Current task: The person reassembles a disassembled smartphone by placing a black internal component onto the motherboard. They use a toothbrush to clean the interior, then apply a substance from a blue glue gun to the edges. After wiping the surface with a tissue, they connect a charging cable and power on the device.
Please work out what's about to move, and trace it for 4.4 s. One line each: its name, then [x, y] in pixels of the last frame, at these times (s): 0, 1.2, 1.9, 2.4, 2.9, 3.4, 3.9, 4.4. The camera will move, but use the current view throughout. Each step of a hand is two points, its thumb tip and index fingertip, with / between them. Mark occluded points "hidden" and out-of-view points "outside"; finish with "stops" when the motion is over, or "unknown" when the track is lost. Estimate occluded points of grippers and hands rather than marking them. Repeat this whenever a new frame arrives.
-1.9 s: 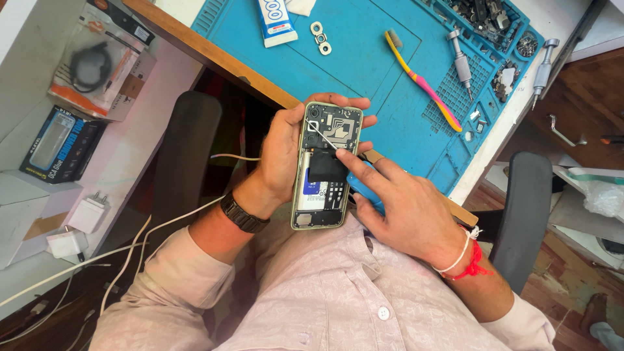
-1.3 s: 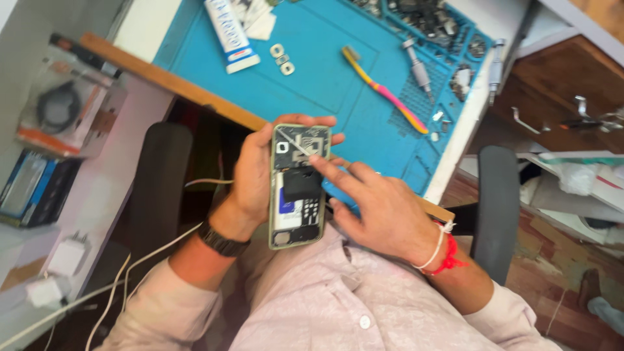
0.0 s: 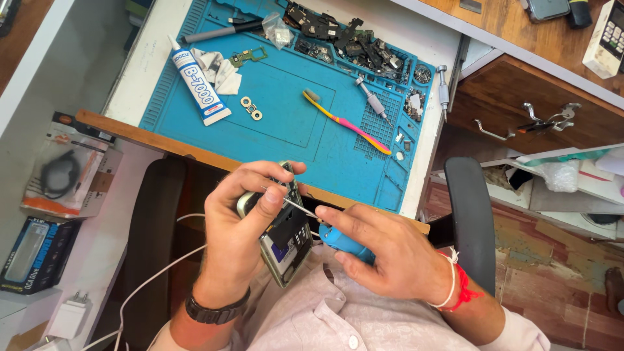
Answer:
opened smartphone with exposed internals: [280, 232] [290, 224] [295, 211] [290, 205] [288, 200] [276, 198] [20, 320] outside
blue corded rotary tool with metal rod: [345, 244] [399, 214] [368, 226] [369, 224] [376, 218] [391, 207] [253, 123] [45, 128]
left hand: [281, 192]/[281, 198] [258, 141]/[308, 183] [268, 127]/[314, 142] [257, 125]/[299, 133] [252, 122]/[293, 129] [234, 119]/[276, 124] outside outside
right hand: [343, 257]/[322, 207] [391, 222]/[388, 170] [366, 238]/[347, 187] [366, 235]/[350, 185] [371, 231]/[364, 177] [385, 202]/[390, 147] [302, 118]/[340, 48] [98, 126]/[96, 87]

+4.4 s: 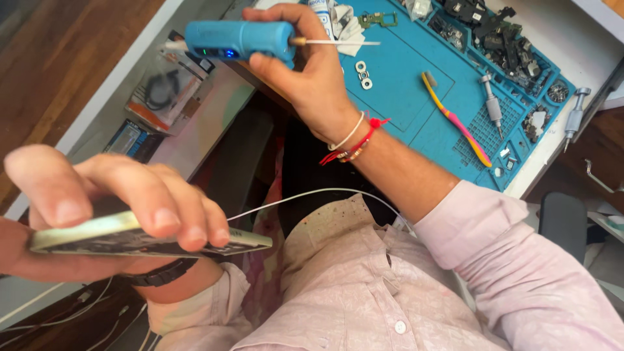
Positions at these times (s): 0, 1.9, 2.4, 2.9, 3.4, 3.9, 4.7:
opened smartphone with exposed internals: [151, 239] [229, 198] [242, 205] [288, 176] [366, 148] [365, 143] [358, 142]
blue corded rotary tool with metal rod: [241, 42] outside outside outside stops
left hand: outside/[67, 211] [130, 159]/[224, 171] [147, 161]/[237, 176] [215, 89]/[282, 119] [354, 45]/[388, 72] [352, 55]/[382, 72] [342, 57]/[373, 74]
right hand: [256, 56]/[267, 21] outside unknown

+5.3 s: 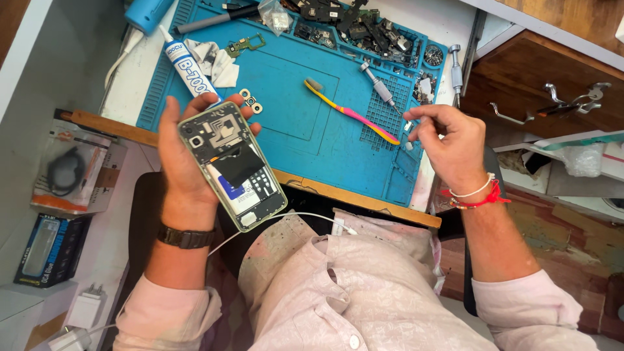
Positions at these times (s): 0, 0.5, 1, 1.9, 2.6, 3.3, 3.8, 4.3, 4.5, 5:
opened smartphone with exposed internals: [232, 166] [193, 156] stops
yellow and pink toothbrush: [351, 114] [350, 110] [336, 82] stops
left hand: [166, 98]/[213, 98] [101, 97]/[155, 88] [99, 101]/[154, 92] [97, 100]/[152, 93] [93, 101]/[148, 93] [98, 101]/[152, 94] [97, 102]/[151, 92] [101, 103]/[155, 95] [98, 103]/[155, 93] [104, 102]/[160, 93]
right hand: [423, 117]/[414, 113] [366, 128]/[363, 106] [340, 90]/[340, 74] [276, 101]/[258, 87] [283, 134]/[248, 135] [317, 164]/[293, 154] [385, 255]/[394, 247] [365, 154]/[376, 144] stops

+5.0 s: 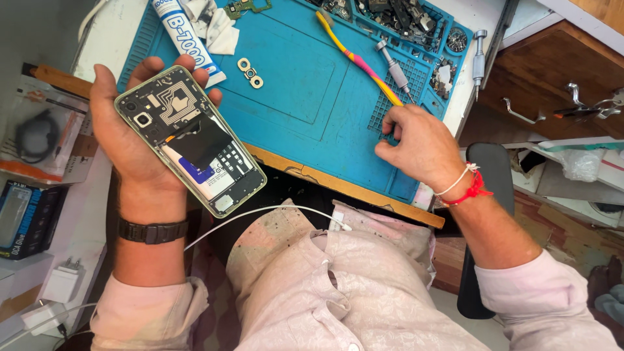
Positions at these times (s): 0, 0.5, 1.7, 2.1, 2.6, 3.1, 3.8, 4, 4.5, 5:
right hand: [383, 146]/[390, 134] [385, 145]/[392, 137] [411, 245]/[402, 222] [366, 185]/[380, 167] [320, 166]/[333, 150] [322, 164]/[328, 151] [410, 257]/[391, 240] [371, 179]/[374, 171] [337, 133]/[348, 118] [344, 175]/[348, 148]

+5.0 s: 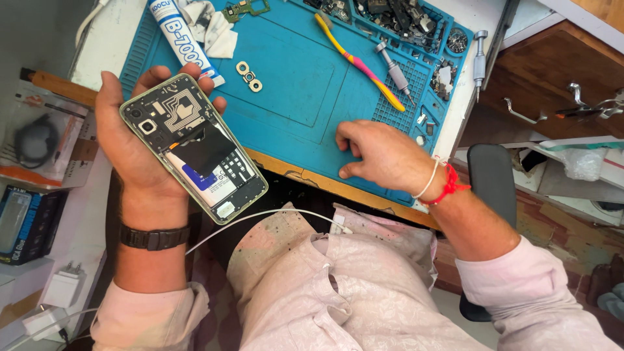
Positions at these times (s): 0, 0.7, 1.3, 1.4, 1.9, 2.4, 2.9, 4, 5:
right hand: [342, 177]/[346, 150] [358, 231]/[357, 228] [328, 101]/[330, 57] [330, 106]/[332, 59] [333, 197]/[331, 195] [308, 237]/[315, 228] [314, 224]/[300, 220] [311, 221]/[302, 214] [313, 218]/[302, 212]

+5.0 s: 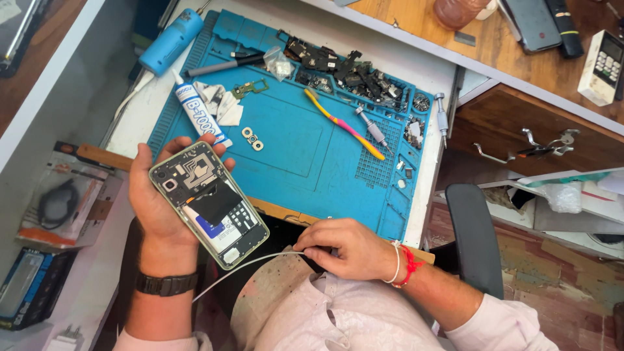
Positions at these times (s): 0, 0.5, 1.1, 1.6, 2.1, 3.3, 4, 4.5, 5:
opened smartphone with exposed internals: [209, 205] [210, 205] [213, 204] [214, 205] [223, 207] [289, 177] [239, 187] [198, 178] [201, 186]
left hand: [137, 144]/[186, 141] [139, 144]/[188, 141] [144, 144]/[193, 141] [144, 143]/[192, 140] [158, 148]/[199, 148] [269, 187]/[269, 183] [177, 161]/[243, 139] [126, 162]/[193, 125] [129, 165]/[196, 130]
right hand: [309, 254]/[299, 249] [311, 252]/[301, 247] [314, 249]/[303, 246] [315, 247]/[304, 245] [306, 231]/[305, 223] [287, 226]/[321, 164] [268, 232]/[267, 182] unknown

